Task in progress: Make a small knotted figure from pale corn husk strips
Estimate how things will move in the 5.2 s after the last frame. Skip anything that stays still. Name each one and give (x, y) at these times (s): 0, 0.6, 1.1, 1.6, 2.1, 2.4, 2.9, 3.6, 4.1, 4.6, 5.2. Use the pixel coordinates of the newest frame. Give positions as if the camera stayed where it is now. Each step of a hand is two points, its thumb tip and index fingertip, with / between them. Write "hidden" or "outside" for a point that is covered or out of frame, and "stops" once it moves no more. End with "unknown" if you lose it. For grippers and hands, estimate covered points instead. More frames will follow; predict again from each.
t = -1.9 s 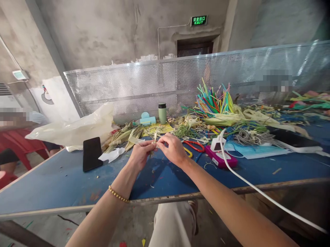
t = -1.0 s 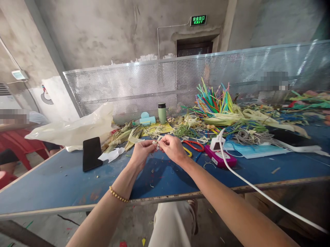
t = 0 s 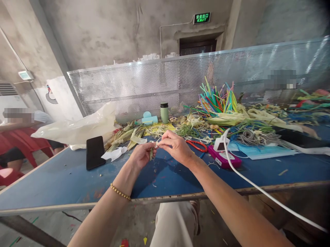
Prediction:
pale knotted corn husk strip: (155, 146) (158, 145) (159, 144) (159, 143) (159, 143) (158, 145) (160, 144) (159, 146) (159, 149) (161, 151) (162, 151)
left hand: (157, 145)/(155, 145) (162, 147)/(161, 148) (164, 148)/(163, 146) (164, 146)/(162, 146) (160, 145)/(159, 146) (162, 146)/(161, 147) (164, 147)/(163, 145) (165, 148)/(161, 145) (165, 152)/(163, 144) (168, 155)/(165, 143) (168, 155)/(167, 142)
right hand: (160, 144)/(158, 147) (161, 144)/(159, 143) (160, 143)/(161, 143) (162, 143)/(163, 143) (163, 140)/(160, 138) (160, 142)/(159, 142) (163, 143)/(164, 145) (163, 147)/(161, 147) (161, 150)/(157, 147) (161, 152)/(161, 151) (162, 151)/(160, 148)

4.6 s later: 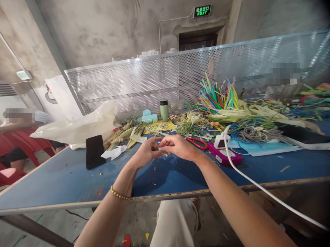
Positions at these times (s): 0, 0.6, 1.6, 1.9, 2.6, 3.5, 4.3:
left hand: (167, 153)/(165, 141) (167, 154)/(167, 140) (167, 153)/(166, 143) (166, 147)/(166, 146) (163, 146)/(159, 148) (164, 147)/(160, 148) (163, 144)/(158, 146)
right hand: (160, 150)/(160, 149) (162, 149)/(159, 147) (162, 149)/(162, 150) (163, 147)/(163, 149) (162, 142)/(165, 147) (161, 141)/(166, 143) (162, 146)/(163, 146)

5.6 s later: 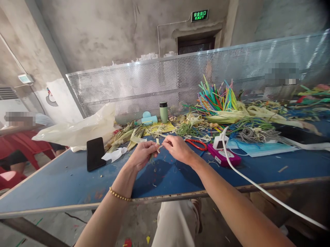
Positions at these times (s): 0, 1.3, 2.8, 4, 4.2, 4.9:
right hand: (164, 143)/(165, 147) (158, 147)/(160, 148) (159, 144)/(161, 150) (162, 145)/(161, 147) (162, 145)/(162, 149) (162, 139)/(166, 144)

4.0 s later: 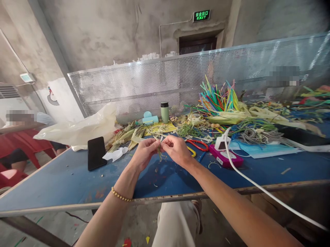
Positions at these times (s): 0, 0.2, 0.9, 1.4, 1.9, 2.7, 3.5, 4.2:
pale knotted corn husk strip: (159, 144) (159, 144) (162, 146) (162, 147) (163, 149) (163, 151) (159, 146) (160, 145)
left hand: (162, 142)/(161, 146) (163, 143)/(160, 149) (164, 145)/(163, 152) (165, 148)/(164, 155) (165, 145)/(163, 148) (168, 150)/(164, 152) (164, 146)/(161, 148) (162, 145)/(163, 147)
right hand: (163, 145)/(163, 147) (164, 145)/(163, 149) (164, 140)/(167, 145) (165, 138)/(166, 143) (161, 140)/(164, 144) (162, 139)/(164, 145) (163, 143)/(165, 148) (164, 141)/(167, 146)

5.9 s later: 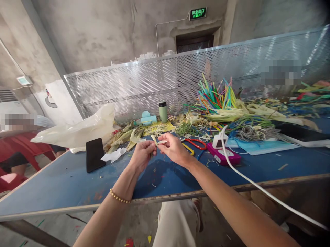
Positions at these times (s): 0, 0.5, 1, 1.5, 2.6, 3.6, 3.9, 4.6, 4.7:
pale knotted corn husk strip: (157, 143) (157, 144) (155, 145) (154, 146) (156, 145) (160, 147) (160, 147) (160, 150) (160, 150)
left hand: (159, 144)/(156, 148) (159, 145)/(158, 147) (161, 145)/(157, 151) (160, 145)/(157, 149) (159, 145)/(158, 148) (161, 146)/(161, 149) (160, 143)/(162, 148) (164, 148)/(163, 149) (164, 149)/(163, 149)
right hand: (159, 147)/(159, 141) (158, 146)/(159, 140) (160, 147)/(159, 141) (160, 146)/(160, 143) (160, 145)/(161, 150) (159, 140)/(163, 145) (159, 138)/(162, 143) (157, 142)/(162, 146) (157, 143)/(162, 147)

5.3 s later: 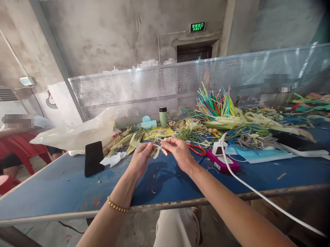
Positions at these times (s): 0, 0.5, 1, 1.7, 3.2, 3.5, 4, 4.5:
pale knotted corn husk strip: (158, 150) (159, 149) (160, 153) (162, 157) (160, 148) (159, 149) (156, 150) (158, 148)
left hand: (154, 142)/(157, 146) (163, 151)/(162, 156) (162, 152)/(162, 154) (167, 157)/(163, 158) (160, 148)/(161, 151) (161, 149)/(159, 153) (161, 148)/(159, 155) (159, 148)/(160, 150)
right hand: (162, 141)/(165, 149) (160, 145)/(161, 146) (160, 146)/(162, 151) (160, 148)/(161, 151) (162, 148)/(162, 152) (161, 149)/(163, 154) (160, 149)/(162, 155) (162, 147)/(164, 152)

